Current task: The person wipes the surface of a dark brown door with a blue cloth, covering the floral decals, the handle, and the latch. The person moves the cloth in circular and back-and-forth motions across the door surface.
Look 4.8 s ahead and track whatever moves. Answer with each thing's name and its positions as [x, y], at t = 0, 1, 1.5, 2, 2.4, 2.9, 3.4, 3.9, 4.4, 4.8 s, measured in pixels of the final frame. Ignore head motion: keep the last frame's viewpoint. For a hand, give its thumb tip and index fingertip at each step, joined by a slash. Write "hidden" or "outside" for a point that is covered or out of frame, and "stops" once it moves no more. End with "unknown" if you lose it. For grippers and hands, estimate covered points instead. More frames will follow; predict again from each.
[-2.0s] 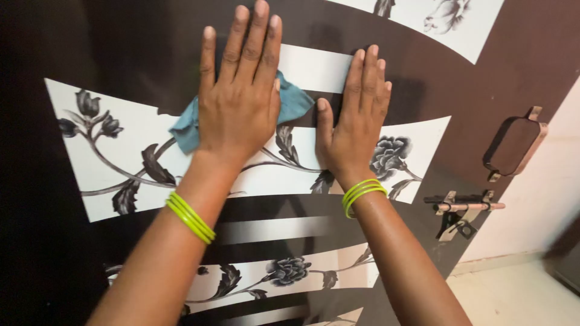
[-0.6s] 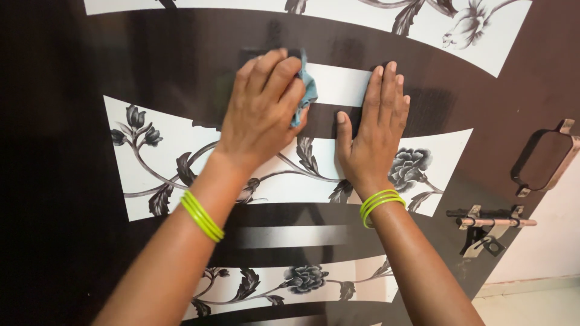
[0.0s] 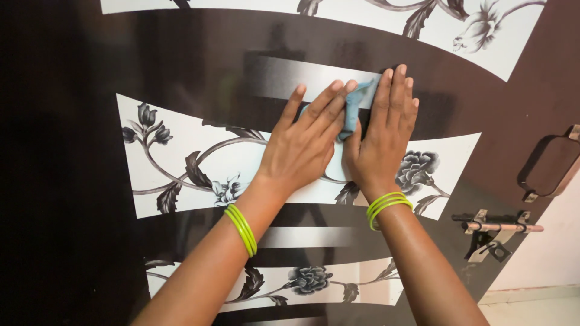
blue cloth: [349, 109] [264, 25] [361, 53] [265, 27] [196, 30] [342, 86] [231, 66] [335, 78] [339, 76] [329, 93]
left hand: [332, 131]/[346, 95] [283, 72]/[264, 13] [362, 97]/[371, 43] [289, 70]/[269, 12] [237, 52]/[187, 4] [340, 124]/[343, 71] [248, 99]/[208, 51] [314, 91]/[332, 58] [328, 85]/[329, 76] [290, 91]/[303, 73]
right hand: [354, 113]/[389, 73] [356, 118]/[383, 77] [381, 121]/[385, 85] [364, 121]/[377, 82] [351, 111]/[369, 69] [365, 108]/[370, 70] [256, 124]/[237, 86] [347, 116]/[346, 79] [309, 133]/[337, 78] [359, 106]/[353, 77]

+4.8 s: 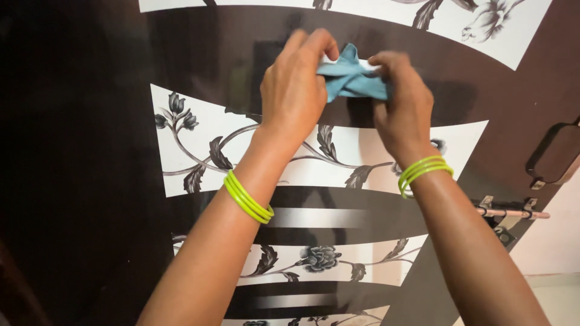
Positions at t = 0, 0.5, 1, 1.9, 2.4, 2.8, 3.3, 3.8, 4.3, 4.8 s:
blue cloth: [352, 78] [352, 88] [360, 73] [368, 55] [356, 89] [361, 72] [341, 32] [325, 18] [312, 13] [313, 8]
left hand: [313, 76]/[326, 57] [327, 138]/[337, 96] [348, 95]/[345, 84] [334, 102]/[335, 70] [320, 130]/[333, 96] [331, 136]/[343, 114] [273, 83]/[267, 16] [269, 77]/[236, 6] [250, 73]/[236, 10] [246, 68]/[198, 8]
right hand: [382, 92]/[377, 61] [370, 134]/[365, 104] [359, 107]/[357, 91] [346, 85]/[349, 39] [343, 101]/[350, 57] [364, 92]/[360, 57] [323, 59]/outside [302, 39]/outside [288, 34]/outside [294, 45]/outside

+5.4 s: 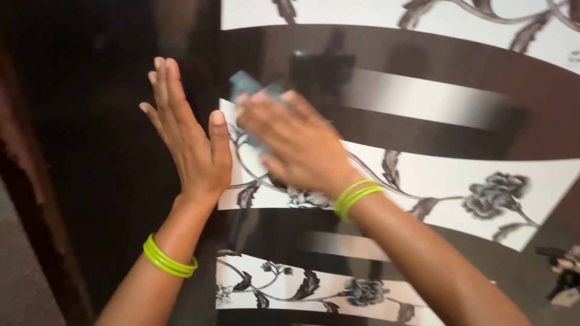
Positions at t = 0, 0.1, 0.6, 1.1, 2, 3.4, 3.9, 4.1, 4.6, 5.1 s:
blue cloth: [256, 101] [287, 64] [163, 58] [336, 21] [504, 19] [515, 59] outside [512, 112] outside [513, 60]
left hand: [222, 113]/[172, 70] [222, 117]/[173, 71] [194, 135]/[142, 87] [294, 91]/[244, 30] [508, 73]/outside [517, 92]/[504, 17] [515, 102]/[500, 25] [518, 102]/[501, 25] [523, 99]/[500, 27] [508, 97]/[499, 28]
right hand: [263, 156]/[242, 112] [282, 119]/[268, 60] [173, 116]/[138, 59] [313, 60]/outside [469, 41]/outside [465, 96]/[524, 46] [561, 126]/outside [468, 138]/[526, 90] outside [473, 100]/[509, 46]

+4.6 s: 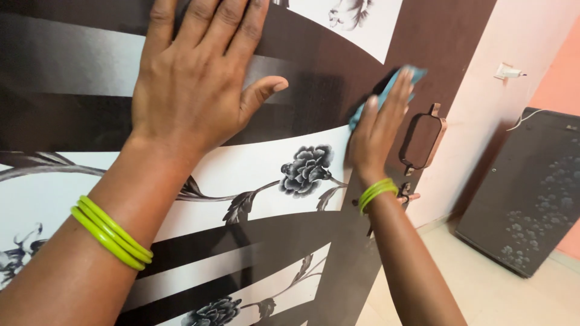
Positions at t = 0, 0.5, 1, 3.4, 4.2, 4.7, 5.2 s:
blue cloth: [385, 95] [284, 38] [407, 117] [394, 133] [414, 114] [415, 123] [416, 125]
left hand: [292, 79]/outside [282, 78]/outside [286, 76]/outside [294, 77]/outside [313, 90]/[321, 17] [374, 116]/[398, 59] [380, 146]/[403, 102]
right hand: [374, 96]/[405, 70] [260, 83]/[278, 22] [398, 113]/[425, 93] [369, 163]/[388, 122] [397, 124]/[431, 96] [399, 141]/[424, 110] [398, 144]/[425, 111]

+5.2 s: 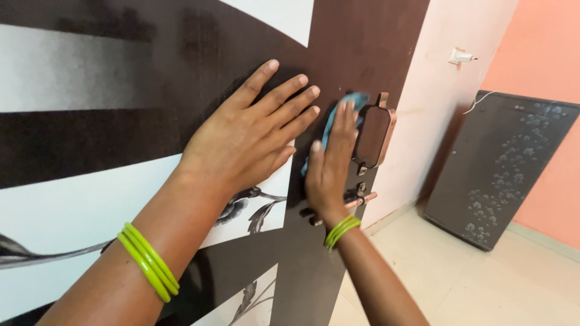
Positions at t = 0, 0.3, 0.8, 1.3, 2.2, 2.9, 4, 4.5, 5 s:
blue cloth: [335, 122] [345, 133] [347, 142] [391, 100] [353, 201] [351, 212] [335, 211] [333, 187] [355, 201]
left hand: [294, 147]/[315, 101] [295, 148]/[316, 101] [294, 145]/[314, 101] [298, 145]/[319, 101] [326, 268]/[311, 235] [322, 255]/[323, 220] [313, 231]/[324, 213] stops
right hand: [319, 143]/[344, 107] [329, 136]/[358, 108] [333, 145]/[359, 119] [389, 117]/[395, 91] [360, 220]/[356, 192] [363, 226]/[354, 194] [347, 229]/[336, 208] [354, 198]/[343, 187] [363, 208]/[361, 195]

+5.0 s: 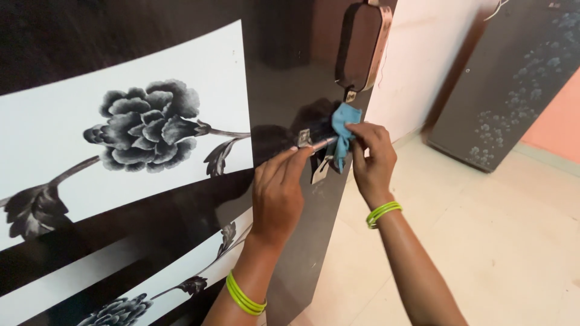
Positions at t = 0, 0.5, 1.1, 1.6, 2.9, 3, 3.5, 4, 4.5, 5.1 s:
blue cloth: [344, 131] [338, 132] [357, 125] [337, 130] [355, 170] [356, 172] [367, 166] [366, 156] [343, 133] [339, 132]
copper latch bolt with hasp: [328, 150] [328, 150] [328, 150] [328, 150] [342, 157] [340, 158] [330, 159] [336, 152] stops
left hand: [295, 165]/[305, 148] [292, 166]/[303, 146] [292, 167]/[303, 146] [281, 166]/[293, 133] [346, 204]/[341, 195] [343, 204]/[340, 198] [335, 204]/[321, 176] [361, 210]/[331, 169] [309, 190]/[302, 154] [299, 187]/[303, 156]
right hand: [353, 139]/[350, 124] [346, 149]/[340, 129] [360, 136]/[359, 111] [339, 146]/[335, 122] [355, 170]/[353, 155] [353, 170]/[350, 156] [373, 167]/[374, 154] [371, 159]/[375, 142] [352, 151]/[345, 122] [348, 147]/[341, 121]

